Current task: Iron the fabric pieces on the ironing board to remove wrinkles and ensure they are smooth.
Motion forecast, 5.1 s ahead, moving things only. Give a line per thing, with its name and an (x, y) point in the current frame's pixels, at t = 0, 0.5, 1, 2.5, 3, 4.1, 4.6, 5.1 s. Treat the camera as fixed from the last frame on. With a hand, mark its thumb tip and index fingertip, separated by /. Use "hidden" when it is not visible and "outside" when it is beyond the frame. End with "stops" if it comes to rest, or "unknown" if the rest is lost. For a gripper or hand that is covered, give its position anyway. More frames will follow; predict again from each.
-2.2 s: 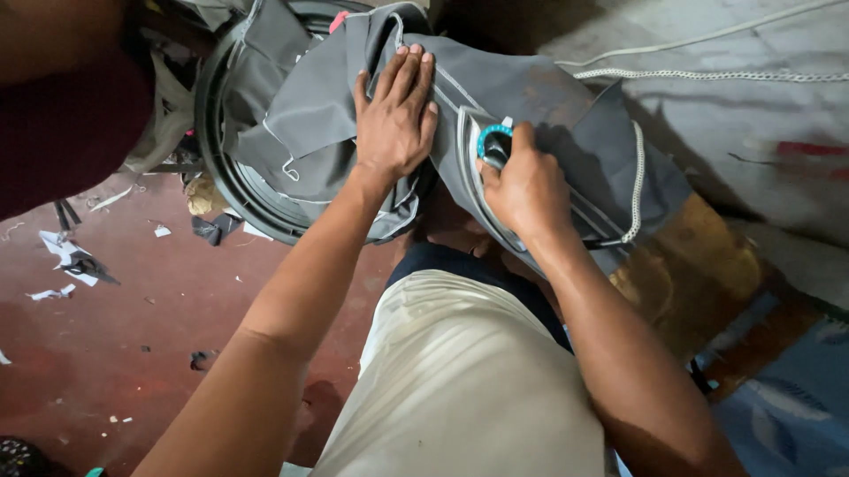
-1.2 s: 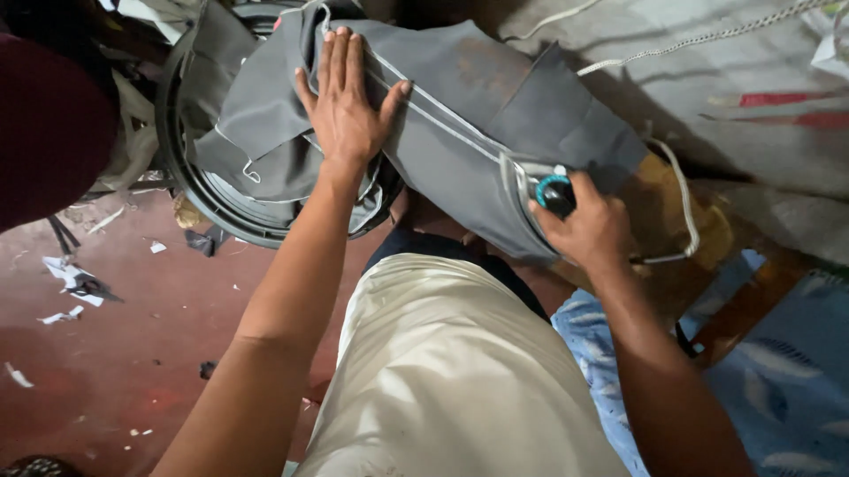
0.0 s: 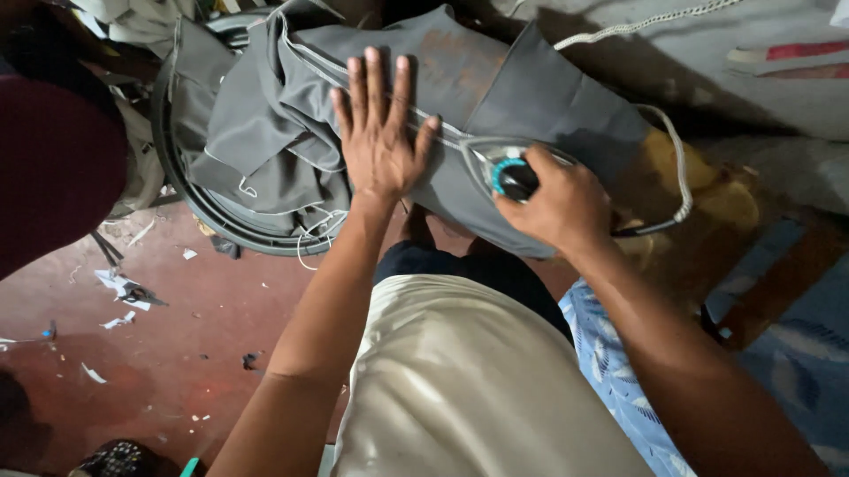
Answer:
clothes iron with teal dial: (528, 183) (473, 139) (572, 208) (601, 228) (611, 261) (511, 174) (508, 184) (542, 197)
gray garment piece with white seams: (451, 113) (450, 85) (465, 127) (466, 138) (462, 140) (443, 114) (438, 119) (452, 133)
left hand: (437, 118)/(401, 62) (345, 37)/(301, 8) (368, 41)/(309, 15) (364, 50)/(307, 24) (362, 52)/(301, 26) (426, 118)/(347, 75) (369, 97)/(323, 61) (395, 106)/(336, 65)
right hand: (500, 193)/(530, 168) (422, 154)/(451, 96) (531, 213)/(561, 203) (590, 211)/(614, 215) (592, 249)/(616, 247) (477, 185)/(506, 172) (474, 183)/(496, 172) (512, 200)/(546, 186)

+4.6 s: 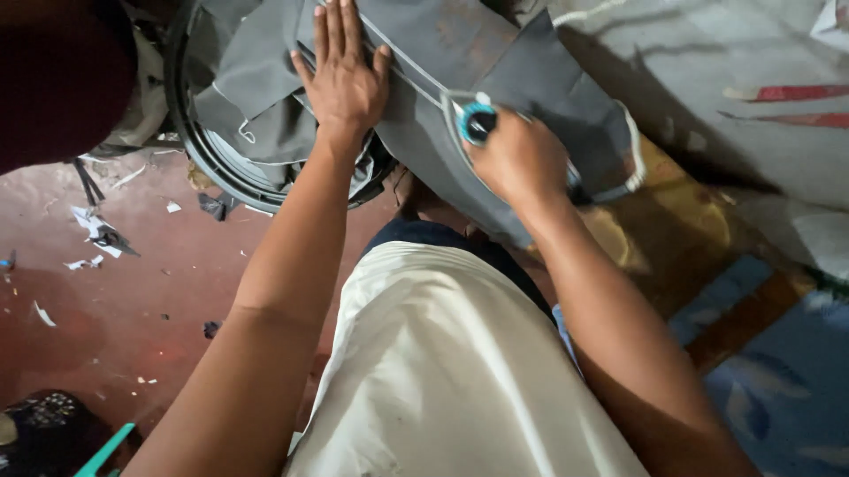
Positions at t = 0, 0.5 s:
clothes iron with teal dial: (501, 148) (532, 169)
gray garment piece with white seams: (444, 80) (456, 94)
left hand: (382, 42)/outside (406, 56)/(355, 4)
right hand: (469, 141)/(491, 136) (502, 167)/(537, 160)

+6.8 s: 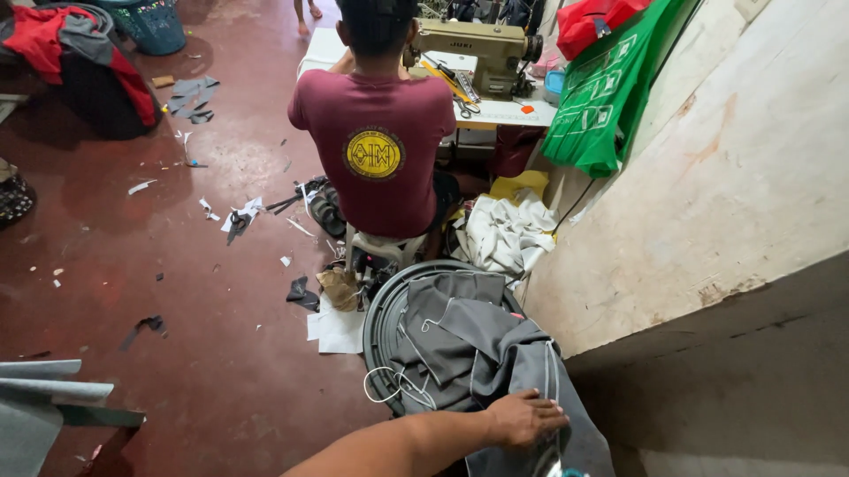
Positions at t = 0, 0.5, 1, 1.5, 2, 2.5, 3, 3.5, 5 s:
clothes iron with teal dial: hidden hidden (567, 476) outside outside outside outside outside outside
gray garment piece with white seams: (544, 391) (544, 393) (540, 401) (562, 466) outside (562, 476) (565, 447) (564, 438) outside
left hand: (546, 432)/(570, 420) (547, 461)/(568, 430) (552, 468)/(565, 413) outside/(561, 458) outside/(569, 464) outside/(564, 460) (553, 431)/(564, 397) (546, 399)/(564, 380) outside

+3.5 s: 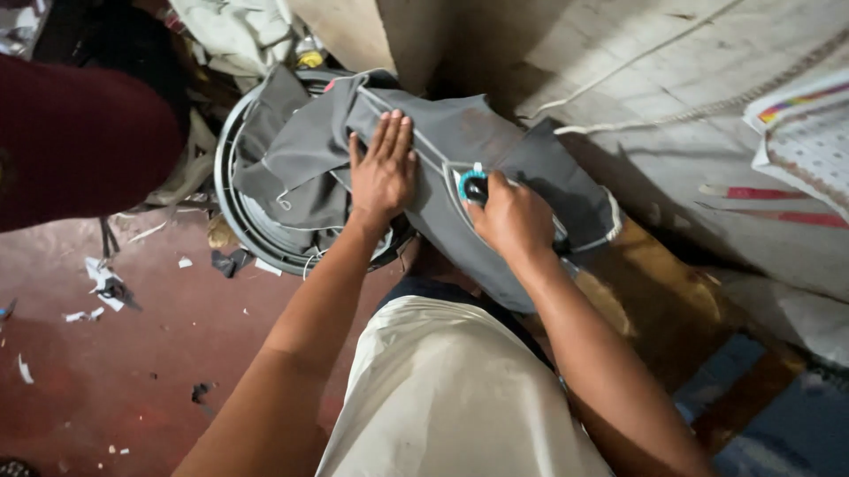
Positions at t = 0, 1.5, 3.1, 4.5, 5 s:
clothes iron with teal dial: (494, 205) (617, 334) (741, 399) hidden hidden
gray garment piece with white seams: (458, 166) (529, 243) (493, 242) outside (232, 156)
left hand: (413, 155)/(408, 118) (512, 281)/(515, 233) (606, 221)/(608, 211) unknown
right hand: (472, 207)/(493, 194) (604, 321)/(631, 321) (738, 374)/(776, 383) (352, 319)/(341, 266) (747, 192)/(739, 147)

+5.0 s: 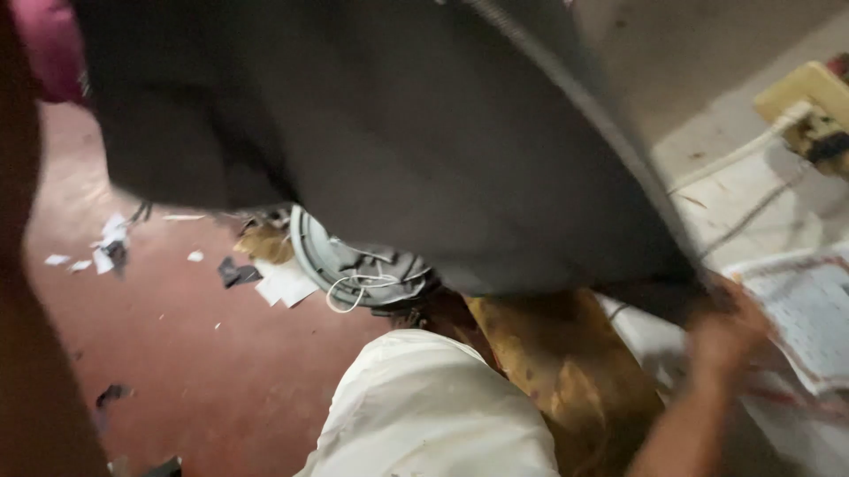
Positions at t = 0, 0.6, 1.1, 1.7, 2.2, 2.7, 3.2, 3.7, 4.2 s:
gray garment piece with white seams: (385, 146) (514, 252) (526, 316) (519, 305) (524, 314) (524, 302) stops
red spray bottle with black nozzle: outside outside outside outside outside outside (556, 330) (570, 354) (594, 426)
right hand: (713, 309)/(710, 274) outside/(672, 476) (568, 422)/(606, 416) outside outside outside (535, 276)/(539, 284) (548, 294)/(551, 309) (593, 366)/(592, 374)

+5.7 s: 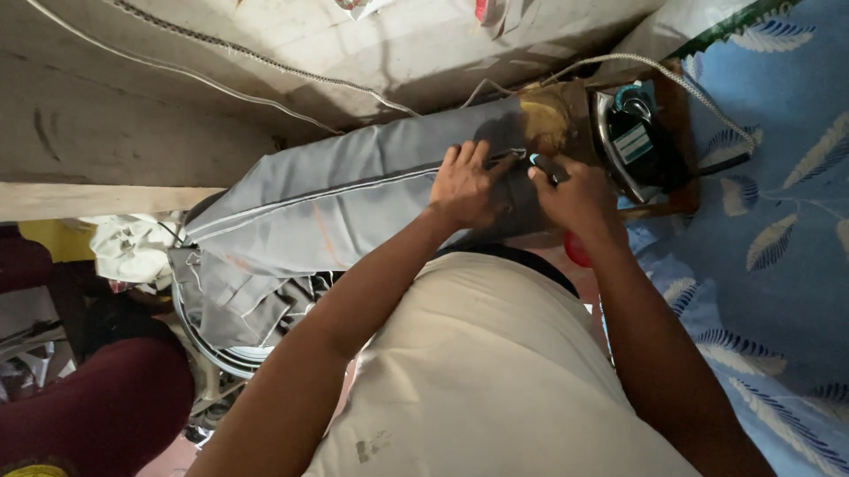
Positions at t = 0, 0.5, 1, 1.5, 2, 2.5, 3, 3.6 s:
gray garment piece with white seams: (365, 199) (365, 199) (365, 199) (336, 207) (326, 209) (330, 205) stops
red spray bottle with black nozzle: (573, 225) (575, 228) (606, 238) (617, 221) stops
left hand: (505, 210)/(513, 159) (428, 261)/(418, 252) (279, 268)/(254, 266) (257, 252)/(214, 200) (392, 222)/(384, 175) (464, 198)/(473, 147) (463, 210)/(476, 140) (472, 201)/(464, 189)
right hand: (534, 174)/(548, 179) (551, 183)/(563, 172) (627, 219)/(637, 219) (497, 231)/(512, 202) (435, 267)/(446, 222) (473, 219)/(469, 181) (477, 218)/(468, 180) (485, 216)/(478, 180)

